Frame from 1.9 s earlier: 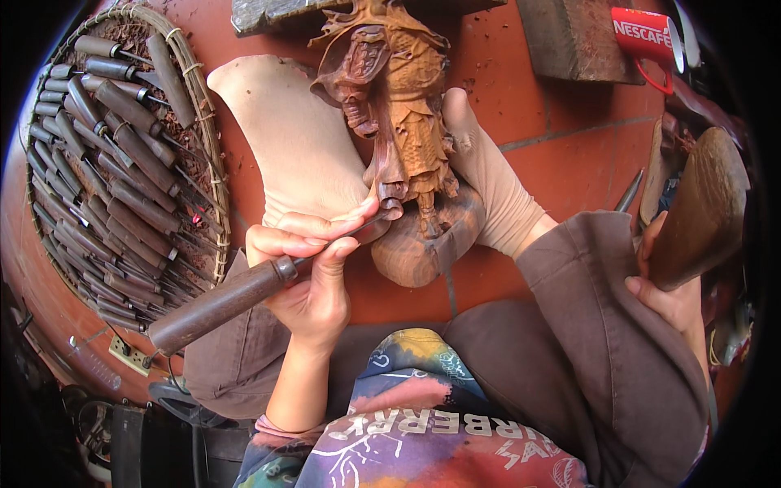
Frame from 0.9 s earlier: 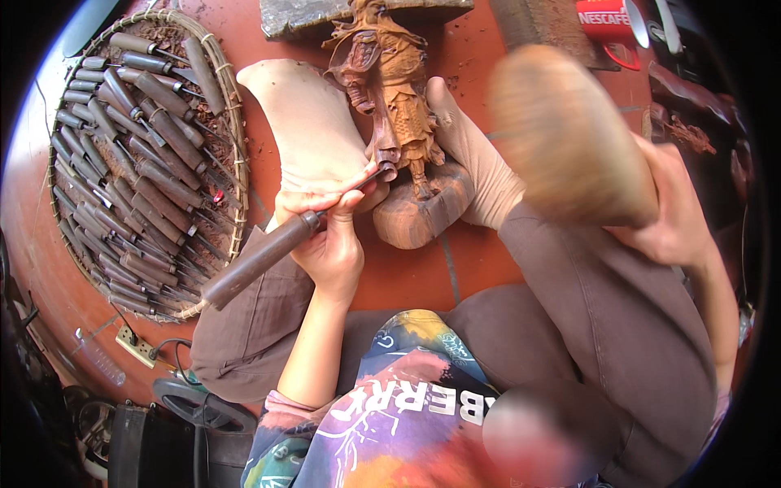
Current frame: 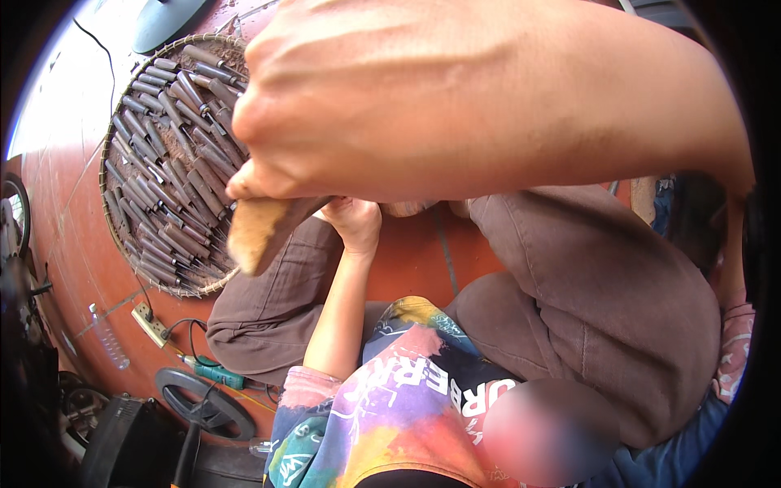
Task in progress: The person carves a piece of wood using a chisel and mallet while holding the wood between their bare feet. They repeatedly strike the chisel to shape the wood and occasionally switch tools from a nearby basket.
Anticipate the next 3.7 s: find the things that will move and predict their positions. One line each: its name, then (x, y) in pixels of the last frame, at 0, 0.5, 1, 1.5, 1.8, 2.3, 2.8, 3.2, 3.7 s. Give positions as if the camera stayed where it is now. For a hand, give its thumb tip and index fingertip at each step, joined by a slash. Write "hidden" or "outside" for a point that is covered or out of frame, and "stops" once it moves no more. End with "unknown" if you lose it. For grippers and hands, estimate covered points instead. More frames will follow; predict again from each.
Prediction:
wooden-handled chisel: (265, 260) (280, 262) (462, 242) (423, 217) (427, 201) (439, 185) (400, 205) (426, 233) (352, 210)
flat wooden mallet: (269, 222) (533, 226) (590, 215) (575, 216) (576, 215) (590, 213) (574, 201) (551, 213) (550, 147)
left hand: (354, 176)/(355, 174) (333, 221)/(319, 227) (499, 270)/(489, 237) (484, 251)/(446, 233) (490, 224)/(453, 211) (486, 178)/(458, 198) (411, 187)/(401, 221) (466, 250)/(440, 247) (392, 234)/(364, 192)
right hand: (396, 155)/(343, 130) (546, 195)/(524, 170) (579, 201)/(579, 181) (569, 200)/(566, 180) (566, 199)/(566, 177) (562, 186)/(578, 172) (561, 159)/(571, 152) (561, 179)/(561, 165) (560, 184)/(553, 154)

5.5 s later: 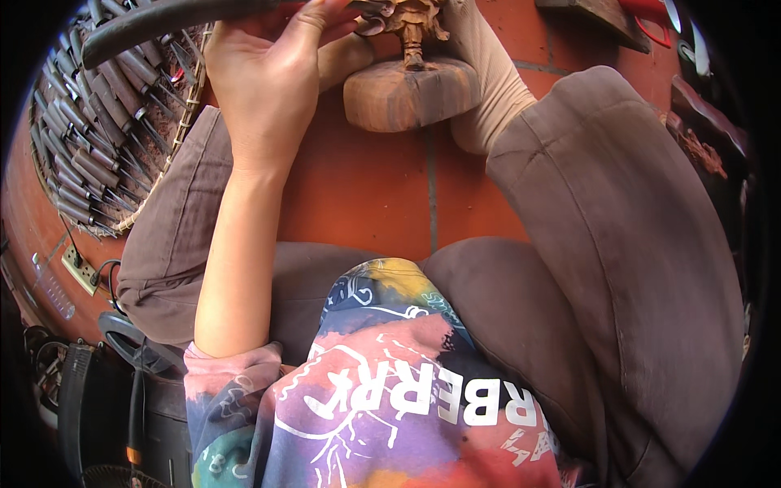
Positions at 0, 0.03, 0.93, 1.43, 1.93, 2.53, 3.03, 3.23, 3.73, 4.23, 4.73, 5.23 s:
wooden-handled chisel: (207, 10) (208, 7) outside outside (621, 26) (558, 63) (548, 32) (555, 27) (547, 49) (537, 63) (528, 105) (513, 78)
flat wooden mallet: hidden hidden hidden hidden (674, 37) (728, 185) (731, 170) hidden (697, 144) (657, 153) (684, 191) (690, 195)
left hand: (316, 0)/outside outside outside outside (626, 85)/outside (656, 137)/(600, 68) (663, 96)/(590, 27) (666, 92)/(592, 21) (647, 126)/(576, 47) (610, 126)/(550, 60) (620, 191)/(560, 120) (630, 148)/(542, 90)
right hand: (640, 90)/(626, 23) (641, 90)/(626, 24) (642, 100)/(618, 9) unknown

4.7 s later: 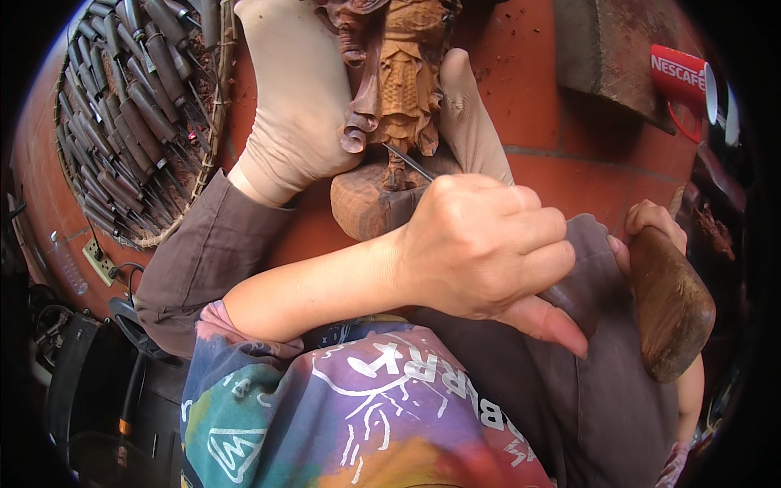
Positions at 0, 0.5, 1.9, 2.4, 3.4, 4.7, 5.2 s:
wooden-handled chisel: (494, 244) (483, 221) (477, 300) (408, 315) (367, 281) (467, 268) (435, 267)
flat wooden mallet: (668, 299) (673, 302) (616, 349) (604, 333) (575, 366) (615, 343) (592, 329)
left hand: (560, 334)/(517, 269) (575, 310)/(504, 244) (527, 361)/(539, 312) (472, 378)/(457, 322) (386, 429)/(393, 356) (536, 299)/(463, 273) (487, 327)/(441, 287)
right hand: (610, 236)/(624, 225) (622, 238)/(629, 223) (610, 268)/(632, 265) (605, 280)/(625, 271) (600, 313)/(617, 303) (629, 256)/(653, 262) (630, 247)/(652, 255)

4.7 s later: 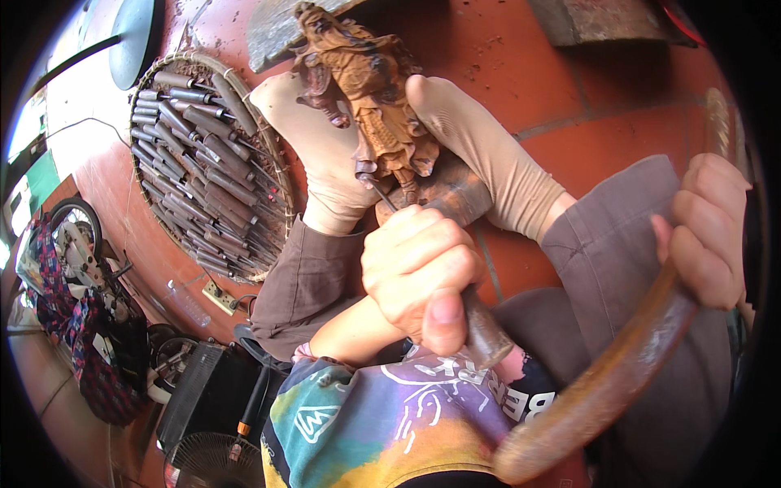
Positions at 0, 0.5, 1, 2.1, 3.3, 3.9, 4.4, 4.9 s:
wooden-handled chisel: (437, 274) (422, 275) (422, 272) (411, 283) (498, 211) (467, 232) (467, 229) (490, 221)
flat wooden mallet: (647, 335) (622, 317) (613, 336) (619, 343) (712, 255) (707, 264) (665, 258) (671, 236)
left hand: (466, 301)/(463, 274) (439, 322)/(450, 287) (445, 320)/(450, 286) (425, 328)/(442, 287) (571, 316)/(532, 251) (528, 330)/(490, 259) (536, 287)/(496, 242) (569, 265)/(513, 242)
right hand: (667, 224)/(682, 232) (668, 212)/(680, 223) (656, 210)/(668, 233) (659, 222)/(673, 235) (654, 242)/(666, 209) (670, 234)/(675, 182) (671, 153)/(691, 155) (675, 148)/(687, 147)

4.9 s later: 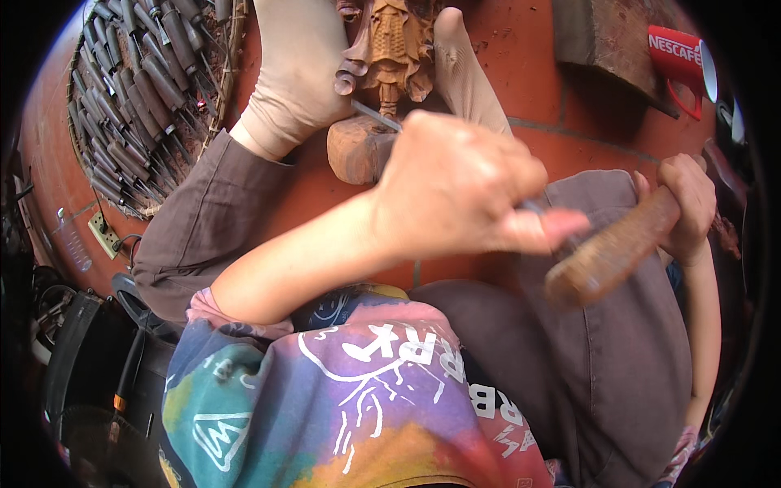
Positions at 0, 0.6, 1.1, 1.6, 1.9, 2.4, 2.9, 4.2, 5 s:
wooden-handled chisel: (476, 177) (368, 165) (356, 160) (362, 175) (350, 176) (365, 202) (360, 159) (362, 194) (376, 198)
flat wooden mallet: (625, 244) (605, 276) (564, 313) (527, 387) (543, 374) (570, 334) (589, 307) (582, 314) (557, 305)
carved wooden statue: (393, 43) (406, 31) (389, 30) (397, 48) (390, 40) (397, 50) (387, 26) (414, 44) (396, 62)
left hand: (553, 239)/(496, 205) (399, 167)/(403, 115) (390, 165)/(395, 111) (376, 170)/(412, 114) (331, 179)/(387, 112) (347, 198)/(404, 128) (352, 165)/(400, 103) (346, 203)/(409, 133) (346, 199)/(420, 123)
right hand: (642, 176)/(658, 175) (644, 252)/(662, 240) (618, 295)/(635, 280) (581, 371)/(603, 345) (589, 351)/(608, 333) (624, 317)/(636, 302) (621, 307)/(638, 298) (617, 305)/(621, 290) (630, 292)/(624, 256)

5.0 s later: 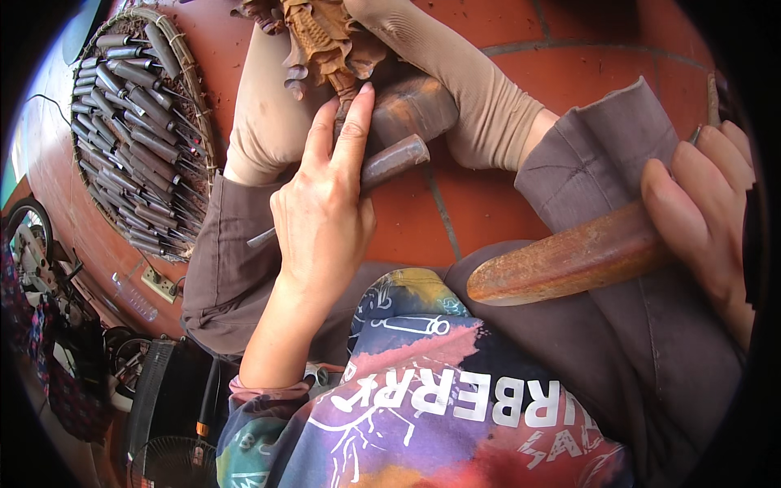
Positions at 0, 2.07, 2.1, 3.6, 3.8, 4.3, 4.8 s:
wooden-handled chisel: (361, 178) (153, 160) (151, 164) hidden hidden hidden hidden
flat wooden mallet: (598, 250) (556, 239) (554, 235) (678, 202) (649, 205) (643, 225) (641, 196)
carved wooden statue: (327, 43) (343, 17) (343, 17) (306, 13) stops
left hand: (339, 188)/(373, 89) (153, 143)/(138, 164) (156, 147)/(144, 167) (324, 121)/(316, 102) (244, 126)/(239, 123) (234, 130)/(222, 148) (227, 147)/(226, 166)
right hand: (685, 216)/(665, 166) (592, 230)/(573, 210) (588, 227)/(569, 209) (630, 196)/(673, 160) (585, 199)/(630, 161) (559, 211)/(603, 180) (563, 184)/(598, 155)

